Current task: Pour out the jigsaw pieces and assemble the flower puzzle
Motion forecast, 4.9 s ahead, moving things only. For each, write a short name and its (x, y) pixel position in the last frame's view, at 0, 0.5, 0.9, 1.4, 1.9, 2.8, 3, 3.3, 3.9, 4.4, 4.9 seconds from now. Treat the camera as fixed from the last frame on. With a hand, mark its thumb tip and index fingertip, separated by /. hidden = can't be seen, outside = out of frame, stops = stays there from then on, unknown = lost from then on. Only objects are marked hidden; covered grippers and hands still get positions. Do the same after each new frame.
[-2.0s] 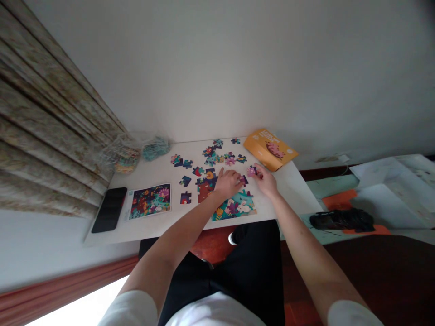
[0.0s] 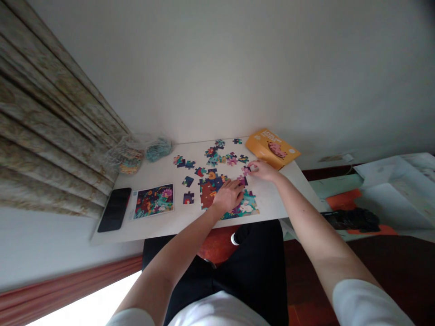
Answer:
left hand: (243, 192)/(244, 188) (245, 194)/(247, 188) (245, 193)/(247, 188) (244, 192)/(246, 187) (235, 187)/(235, 190) (232, 218)/(232, 198) (232, 218)/(231, 198) (231, 218)/(231, 198) stops
right hand: (248, 173)/(247, 168) (241, 172)/(243, 168) (242, 173)/(242, 170) (244, 177)/(239, 173) (251, 175)/(245, 170) (247, 175)/(241, 171) (243, 178)/(239, 172) (246, 179)/(241, 172) (248, 178)/(244, 171) stops

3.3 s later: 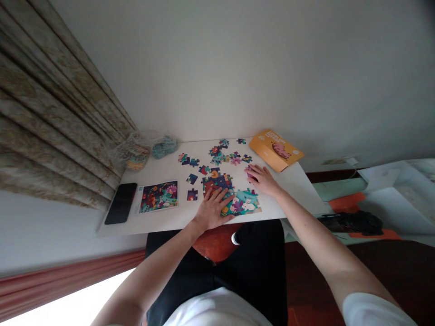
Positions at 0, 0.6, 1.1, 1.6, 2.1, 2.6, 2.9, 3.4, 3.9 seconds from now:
light pink jigsaw piece: (236, 160) (236, 160) (236, 160) (236, 160) (236, 160) (237, 158) (239, 165) (240, 176) (241, 177)
left hand: (234, 216)/(234, 196) (231, 216)/(232, 197) (232, 216)/(231, 198) (232, 216)/(232, 198) (233, 166)/(235, 156) (235, 162)/(238, 156) (238, 167)/(240, 161) (238, 180)/(241, 174) (235, 183)/(239, 173)
right hand: (248, 178)/(244, 172) (251, 177)/(247, 170) (251, 177)/(248, 170) (252, 177)/(249, 172) (253, 176)/(248, 170) (252, 174)/(248, 170) (253, 174)/(248, 170) (259, 172)/(251, 168) (254, 177)/(249, 170)

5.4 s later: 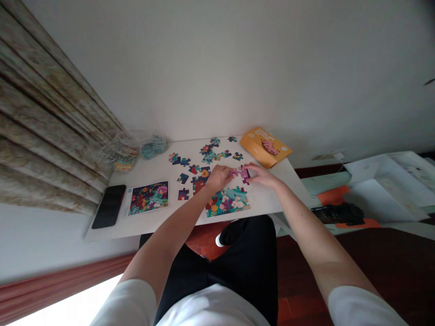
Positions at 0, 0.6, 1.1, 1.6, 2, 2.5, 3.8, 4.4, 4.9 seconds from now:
teal and purple jigsaw piece: (226, 154) (226, 154) (226, 154) (226, 154) (226, 154) (226, 154) (225, 154) (230, 152) (239, 177)
left hand: (233, 176)/(233, 172) (236, 176)/(237, 173) (236, 175)/(238, 174) (235, 176)/(239, 174) (235, 176)/(239, 174) (221, 176)/(226, 169) (219, 207)/(217, 194) (218, 207)/(216, 194) (219, 198)/(221, 190)
right hand: (245, 181)/(241, 169) (245, 181)/(241, 168) (246, 181)/(241, 168) (245, 181)/(241, 168) (245, 181)/(241, 168) (244, 180)/(241, 167) (222, 157)/(230, 154) (227, 156)/(227, 152) (239, 176)/(239, 170)

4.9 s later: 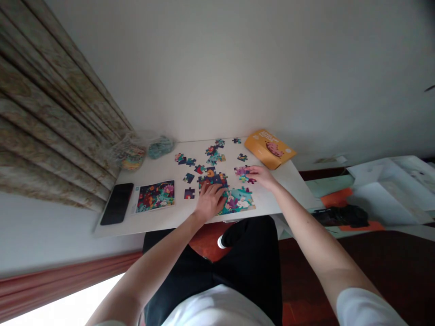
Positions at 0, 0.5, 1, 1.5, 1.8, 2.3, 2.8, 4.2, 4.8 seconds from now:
teal and purple jigsaw piece: (244, 177) (244, 180) (244, 178) (244, 178) (243, 180) (242, 180) (252, 181) (255, 189) (252, 191)
left hand: (224, 197)/(226, 190) (236, 184)/(240, 174) (241, 184)/(244, 170) (232, 185)/(238, 178) (239, 199)/(239, 190) (239, 199)/(239, 191) (238, 199)/(238, 190) (250, 210)/(250, 201) (252, 209)/(253, 196)
right hand: (244, 176)/(244, 171) (245, 174)/(243, 171) (246, 174)/(245, 172) (246, 173)/(246, 172) (244, 174)/(243, 173) (242, 176)/(240, 175) (251, 176)/(250, 175) (255, 185)/(253, 184) (254, 187)/(251, 186)

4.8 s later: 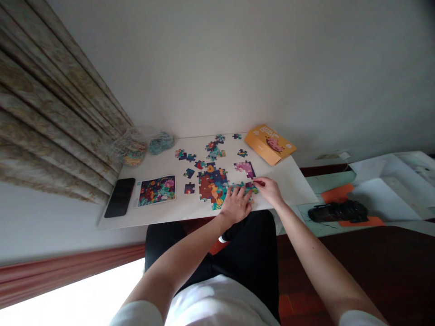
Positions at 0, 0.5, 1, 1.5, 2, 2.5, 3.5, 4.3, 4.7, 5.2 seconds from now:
left hand: (251, 203)/(252, 191) (252, 203)/(251, 191) (252, 204)/(253, 192) (257, 201)/(257, 189) (257, 199)/(258, 189) (257, 200)/(257, 189) (257, 200)/(257, 189) (257, 200)/(257, 189) (257, 200)/(257, 190) (239, 174)/(244, 163)
right hand: (254, 182)/(251, 181) (257, 192)/(255, 184) (258, 178)/(254, 173) (250, 177)/(238, 162) (249, 178)/(239, 166) (245, 171)/(238, 164) (246, 178)/(253, 175) (250, 180)/(255, 179) (251, 171)/(252, 169) (247, 178)/(244, 167)

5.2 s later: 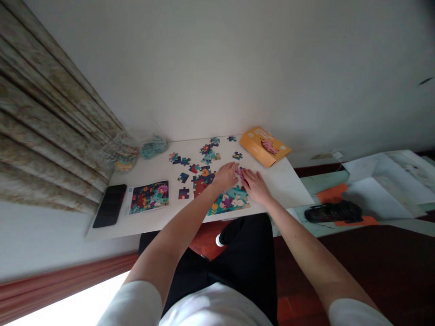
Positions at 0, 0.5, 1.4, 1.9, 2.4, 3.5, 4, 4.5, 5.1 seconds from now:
left hand: (235, 177)/(239, 166) (232, 178)/(235, 172) (237, 175)/(240, 175) (221, 171)/(228, 167) (222, 214)/(218, 195) stops
right hand: (243, 181)/(240, 170) (242, 181)/(240, 171) (242, 181)/(240, 171) (249, 177)/(243, 168) (250, 178)/(243, 170) (247, 184)/(242, 180) (244, 180)/(244, 184) (193, 173)/(194, 163) (195, 174)/(192, 163)

